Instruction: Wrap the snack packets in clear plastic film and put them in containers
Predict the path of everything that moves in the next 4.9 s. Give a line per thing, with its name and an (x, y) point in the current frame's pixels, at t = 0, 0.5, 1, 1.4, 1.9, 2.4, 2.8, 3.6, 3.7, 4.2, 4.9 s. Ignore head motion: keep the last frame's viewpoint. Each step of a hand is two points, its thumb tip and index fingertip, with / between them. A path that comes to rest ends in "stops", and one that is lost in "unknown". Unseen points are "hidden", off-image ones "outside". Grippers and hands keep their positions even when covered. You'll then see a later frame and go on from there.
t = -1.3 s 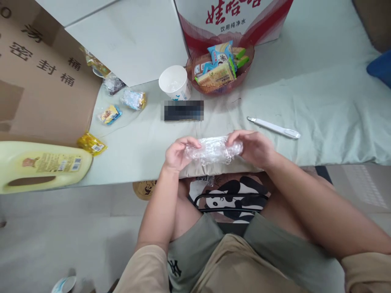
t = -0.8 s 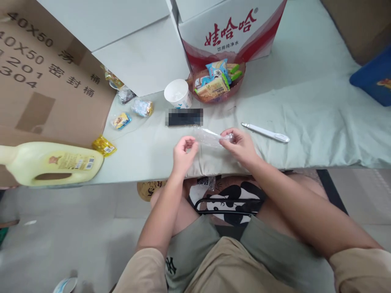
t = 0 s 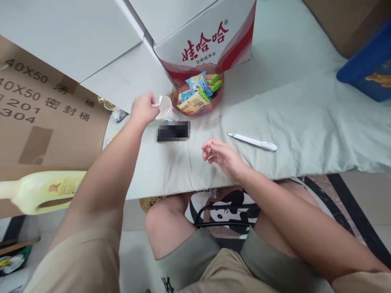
clear plastic film: hidden hidden (135, 127) (121, 128) (192, 158) (187, 145) (176, 146) (183, 150) (185, 151) (182, 155) (188, 155)
blue snack packet: hidden hidden (133, 127) (120, 126) (197, 154) (188, 145) (178, 146) (184, 151) (187, 152) (194, 156) (196, 154)
yellow snack packet: hidden hidden (141, 126) (125, 127) (193, 160) (182, 134) (173, 139) (179, 141) (180, 144) (186, 154) (186, 155)
white utility knife: (252, 142) (252, 142) (252, 142) (252, 142) (252, 142) (252, 142) (233, 139) (228, 140) stops
left hand: (158, 110)/(154, 105) (173, 107)/(168, 104) (142, 134)/(137, 125) (126, 128)/(120, 126) (192, 161)/(189, 147) (191, 152)/(183, 143) (189, 155)/(176, 144) (180, 150)/(180, 147) (173, 149)/(179, 148) (175, 148)/(172, 145) (181, 154)/(181, 149)
right hand: (208, 147)/(204, 150) (200, 154)/(200, 157) (207, 162)/(207, 165) (205, 162)/(205, 165) (206, 158)/(205, 152) (225, 147)/(217, 140) (230, 141)/(229, 141) (217, 151)/(211, 141) (211, 158)/(204, 145) (209, 157)/(205, 156) (217, 152)/(216, 152)

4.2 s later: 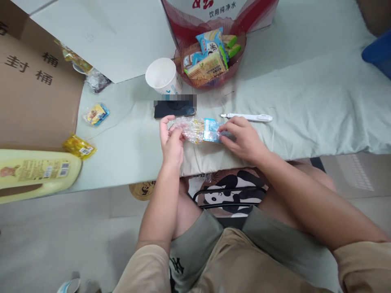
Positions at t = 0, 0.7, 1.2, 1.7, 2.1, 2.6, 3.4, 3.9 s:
clear plastic film: (195, 129) (203, 130) (202, 130) (201, 141) (202, 142) (201, 146) (199, 137) (204, 137)
blue snack packet: (211, 130) (213, 129) (208, 125) (213, 130) (211, 128) (209, 129) (222, 131) (226, 124)
yellow snack packet: (197, 130) (197, 131) (202, 135) (207, 142) (210, 142) (209, 144) (209, 136) (215, 127)
left hand: (182, 123)/(177, 121) (188, 131)/(186, 127) (172, 125)/(170, 127) (183, 134)/(178, 124) (194, 147)/(192, 136) (198, 158)/(200, 135) (194, 146)/(185, 124) (193, 134)/(192, 126)
right hand: (221, 135)/(216, 134) (231, 130)/(228, 131) (235, 131)/(232, 140) (226, 144)/(223, 135) (225, 143)/(217, 132) (220, 144)/(211, 129) (221, 143)/(216, 126) (224, 136)/(216, 120)

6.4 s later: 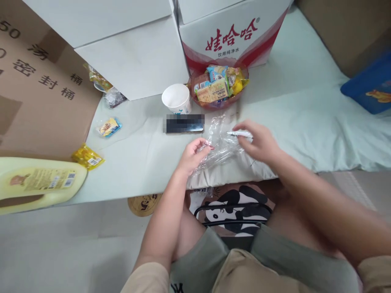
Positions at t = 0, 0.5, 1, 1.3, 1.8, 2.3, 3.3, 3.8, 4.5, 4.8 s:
clear plastic film: (220, 142) (210, 139) (197, 150) (215, 149) (225, 154) (224, 154) (220, 149) (229, 150) (214, 137) (216, 139)
left hand: (215, 147)/(209, 147) (193, 134)/(187, 140) (180, 147)/(187, 149) (200, 167)/(195, 161) (195, 136)/(203, 140) (200, 131)/(193, 140) (184, 134)/(172, 130) (214, 170)/(209, 171) (182, 145)/(179, 146) (178, 138)/(177, 143)
right hand: (239, 133)/(232, 128) (238, 149)/(230, 137) (233, 140)/(238, 120) (229, 135)/(229, 133) (238, 139)/(243, 137) (242, 127)/(246, 134) (250, 119)/(247, 131) (253, 117)/(250, 124) (233, 145)/(226, 142) (249, 133)/(243, 136)

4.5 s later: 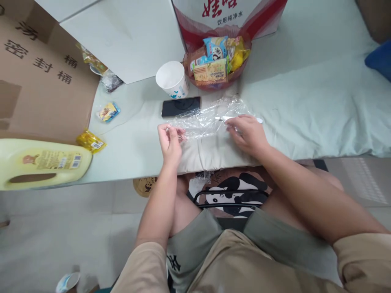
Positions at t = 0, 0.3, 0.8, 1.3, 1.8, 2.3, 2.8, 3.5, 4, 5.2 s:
clear plastic film: (208, 120) (209, 122) (215, 118) (211, 121) (207, 131) (208, 127) (215, 126) (210, 124) (209, 130) (207, 145)
left hand: (173, 128)/(172, 130) (170, 121)/(170, 127) (165, 121)/(165, 131) (162, 119)/(166, 131) (167, 119)/(169, 131) (165, 119)/(167, 132) (175, 124)/(177, 133) (173, 127)/(171, 124) (174, 132)/(169, 128) (202, 138)/(203, 124)
right hand: (228, 129)/(221, 126) (244, 115)/(238, 119) (262, 98)/(253, 112) (248, 106)/(247, 110) (235, 119)/(237, 127) (239, 116)/(240, 123) (251, 103)/(248, 109) (248, 104)/(248, 98) (241, 120)/(241, 105) (213, 155)/(213, 128)

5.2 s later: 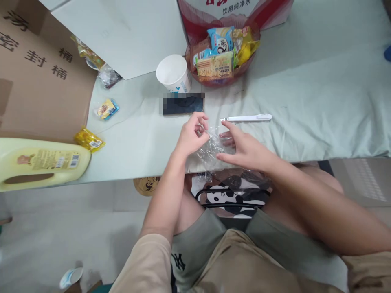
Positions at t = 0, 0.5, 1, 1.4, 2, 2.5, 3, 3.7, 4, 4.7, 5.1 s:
clear plastic film: (211, 145) (223, 119) (211, 131) (219, 131) (216, 131) (213, 147) (220, 144) (224, 143) (213, 139) (218, 142) (221, 138)
left hand: (205, 136)/(207, 122) (217, 131)/(215, 129) (208, 124)/(201, 119) (209, 130)/(204, 127) (198, 128)/(194, 125) (204, 128)/(196, 128) (198, 125)/(190, 125) (196, 132)/(195, 133) (188, 128)/(184, 130) (201, 125)/(190, 112) (207, 128)/(195, 114)
right hand: (218, 155)/(217, 127) (230, 119)/(231, 114) (224, 131)/(222, 133) (226, 130)/(221, 122) (244, 123)/(244, 112) (226, 149)/(221, 125) (261, 106)/(258, 102) (233, 125)/(237, 124) (243, 117)/(249, 116) (234, 131)/(241, 113) (244, 117)/(249, 108)

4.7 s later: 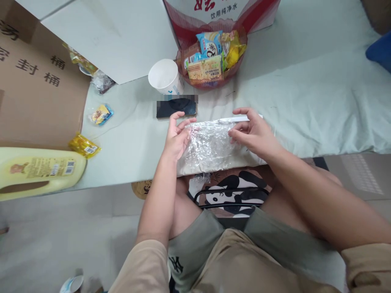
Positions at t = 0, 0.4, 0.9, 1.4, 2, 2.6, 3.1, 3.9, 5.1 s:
clear plastic film: (211, 144) (214, 140) (209, 135) (205, 137) (198, 134) (208, 134) (213, 136) (214, 128) (218, 120)
left hand: (194, 128)/(183, 115) (200, 130)/(189, 117) (190, 121)/(193, 118) (182, 116)/(199, 117) (185, 131)/(194, 117) (201, 134)/(201, 129) (197, 136)/(198, 130) (201, 138)/(201, 129) (199, 127)/(194, 126)
right hand: (226, 133)/(232, 115) (234, 119)/(239, 110) (221, 132)/(231, 101) (215, 143)/(208, 131) (219, 137)/(227, 105) (219, 135)/(221, 130) (222, 134)/(223, 131) (223, 124)/(222, 122) (235, 126)/(238, 112)

